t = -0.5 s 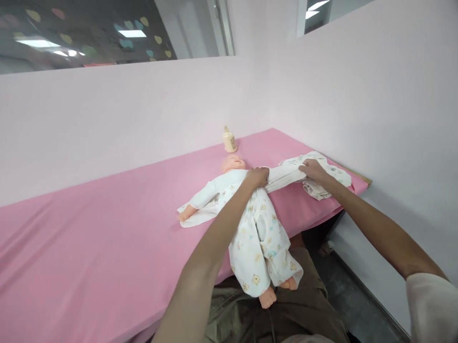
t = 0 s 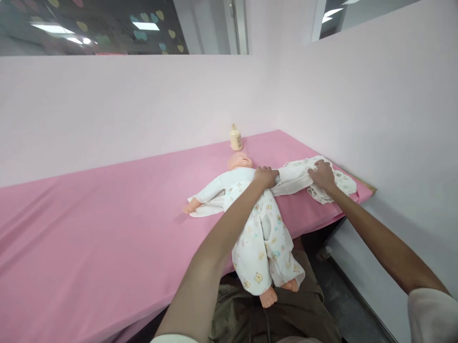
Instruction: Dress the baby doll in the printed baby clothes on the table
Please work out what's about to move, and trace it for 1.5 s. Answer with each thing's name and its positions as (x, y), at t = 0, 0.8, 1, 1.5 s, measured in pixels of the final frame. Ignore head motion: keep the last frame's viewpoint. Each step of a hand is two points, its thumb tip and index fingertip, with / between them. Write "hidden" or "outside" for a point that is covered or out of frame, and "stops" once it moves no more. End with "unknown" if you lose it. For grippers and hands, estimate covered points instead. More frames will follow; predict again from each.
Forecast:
white printed baby shirt: (293, 178) (285, 187) stops
left hand: (272, 181)/(276, 175) (280, 181)/(281, 180) stops
right hand: (309, 170)/(313, 167) (284, 178)/(288, 181) (286, 177)/(291, 180) (301, 177)/(304, 179)

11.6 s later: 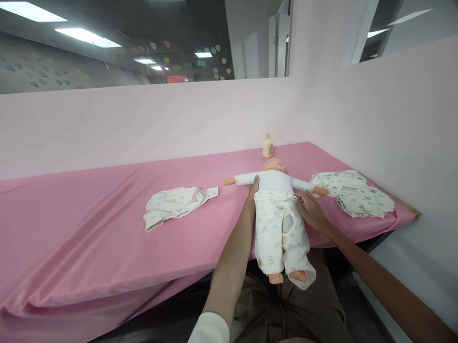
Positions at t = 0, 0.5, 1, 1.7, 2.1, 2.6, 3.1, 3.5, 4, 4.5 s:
white printed baby pants: (281, 231) (281, 230) (280, 231) (282, 236) (282, 237) (282, 238) (282, 239) (288, 244) (288, 246) (288, 249)
right hand: (297, 201)/(293, 197) (301, 212)/(305, 218) (296, 214)/(293, 206) (299, 214)/(295, 212) (295, 216)/(293, 196) (293, 214)/(292, 197) (297, 217)/(294, 201) (297, 220)/(294, 212) (297, 219)/(294, 214) (299, 227)/(299, 227)

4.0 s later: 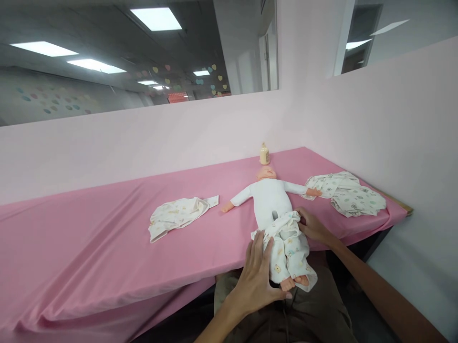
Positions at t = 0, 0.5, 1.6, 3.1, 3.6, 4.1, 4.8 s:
white printed baby pants: (286, 248) (285, 251) (292, 272) (289, 242) (267, 197) (255, 162) (269, 171)
left hand: (284, 299)/(272, 239) (281, 289)/(270, 240) (282, 285)/(272, 254) (270, 229)/(268, 219) (245, 185)/(252, 172) (224, 111)/(223, 109) unknown
right hand: (293, 221)/(291, 217) (295, 229)/(296, 229) (303, 260)/(300, 261) (311, 219)/(291, 218) (276, 172)/(270, 166) (281, 121)/(280, 123) (266, 127)/(267, 115)

